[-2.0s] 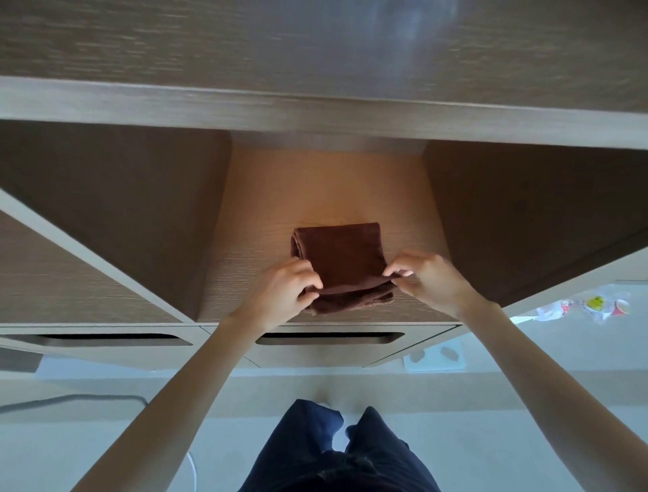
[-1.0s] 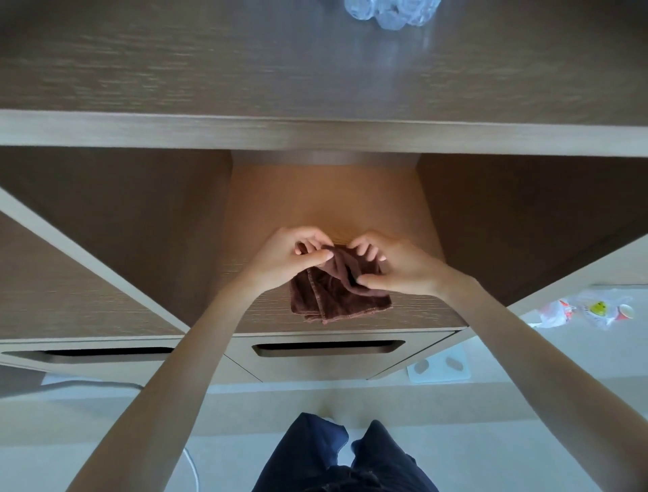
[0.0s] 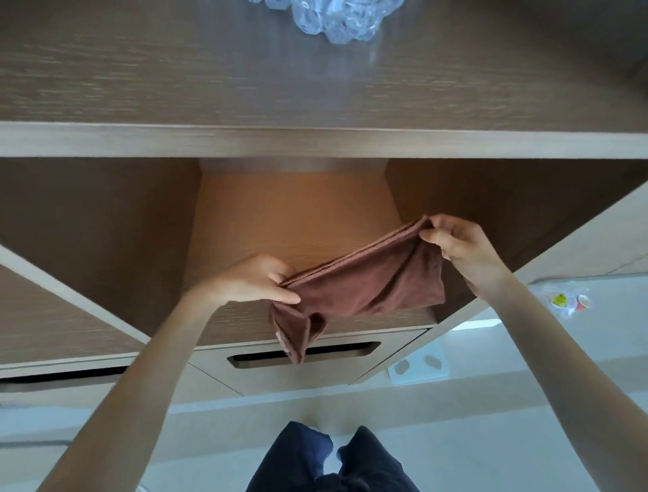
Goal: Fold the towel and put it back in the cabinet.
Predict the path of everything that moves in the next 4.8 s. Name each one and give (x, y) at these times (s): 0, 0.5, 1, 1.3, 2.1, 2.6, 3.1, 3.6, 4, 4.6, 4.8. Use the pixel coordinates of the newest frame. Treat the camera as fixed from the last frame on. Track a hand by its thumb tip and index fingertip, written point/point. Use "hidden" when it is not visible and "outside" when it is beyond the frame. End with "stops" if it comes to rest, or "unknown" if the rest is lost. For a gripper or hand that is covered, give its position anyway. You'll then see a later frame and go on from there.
brown towel: (359, 282) (315, 304) (316, 305) (310, 307) (310, 301) (312, 299) (312, 296) (313, 315) (325, 287) (318, 279) (315, 277)
left hand: (299, 300)/(301, 291) (253, 262)/(264, 244) (232, 300)/(226, 300) (224, 270)/(221, 272) (221, 271)/(214, 265) (249, 353)/(256, 297) (242, 347)/(248, 334) (226, 277)/(227, 279) (260, 238)/(260, 228) (284, 269)/(293, 241) (314, 334)/(316, 318)
right hand: (419, 233)/(415, 234) (393, 253)/(387, 248) (387, 284)/(381, 289) (328, 262)/(324, 255) (338, 247)/(335, 248) (386, 304)/(379, 277) (392, 335)/(388, 314) (400, 298)/(393, 298) (396, 277)/(385, 268) (383, 345)/(364, 326) (389, 360)/(374, 336)

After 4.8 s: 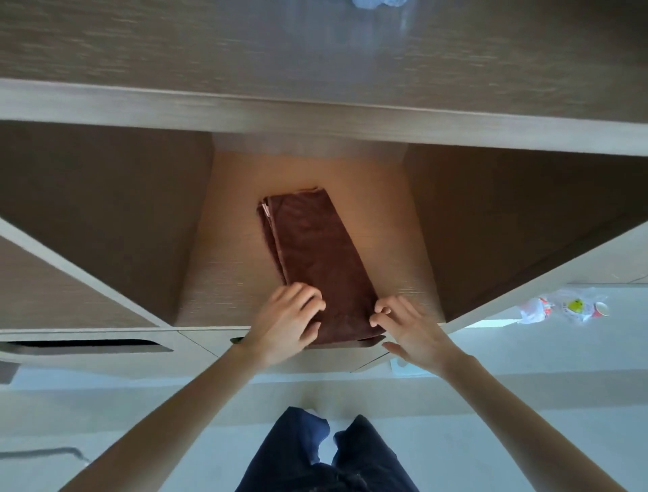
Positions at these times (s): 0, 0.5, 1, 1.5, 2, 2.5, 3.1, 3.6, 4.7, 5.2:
brown towel: (322, 266) (323, 267) (322, 272) (321, 273) (322, 272) (322, 271) (323, 269) (324, 269) (333, 237) (332, 242)
left hand: (317, 324)/(320, 308) (306, 336)/(322, 319) (329, 363)/(311, 335) (284, 341)/(296, 328) (291, 306)/(282, 304) (289, 330)/(294, 318) (294, 301)/(288, 286) (286, 313)/(292, 288) (303, 220)/(298, 219) (300, 259)/(310, 231)
right hand: (392, 356)/(379, 331) (392, 331)/(375, 318) (367, 322)/(367, 315) (370, 332)/(370, 328) (359, 303)/(361, 293) (372, 327)/(365, 316) (358, 310)/(360, 287) (362, 303)/(356, 287) (372, 226)/(375, 223) (358, 258)/(353, 233)

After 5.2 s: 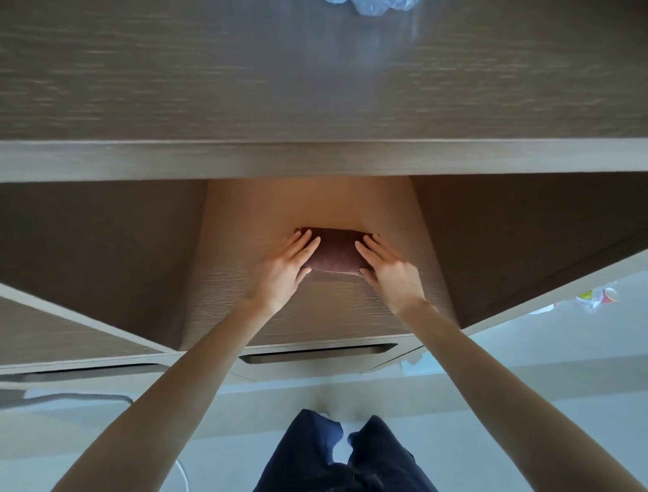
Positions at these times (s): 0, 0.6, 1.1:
brown towel: (337, 251) (364, 264) (376, 227)
left hand: (305, 271)/(314, 241) (332, 291)/(347, 262) (338, 242)/(361, 222)
right hand: (365, 266)/(359, 241) (405, 296)/(388, 270) (414, 251)/(395, 221)

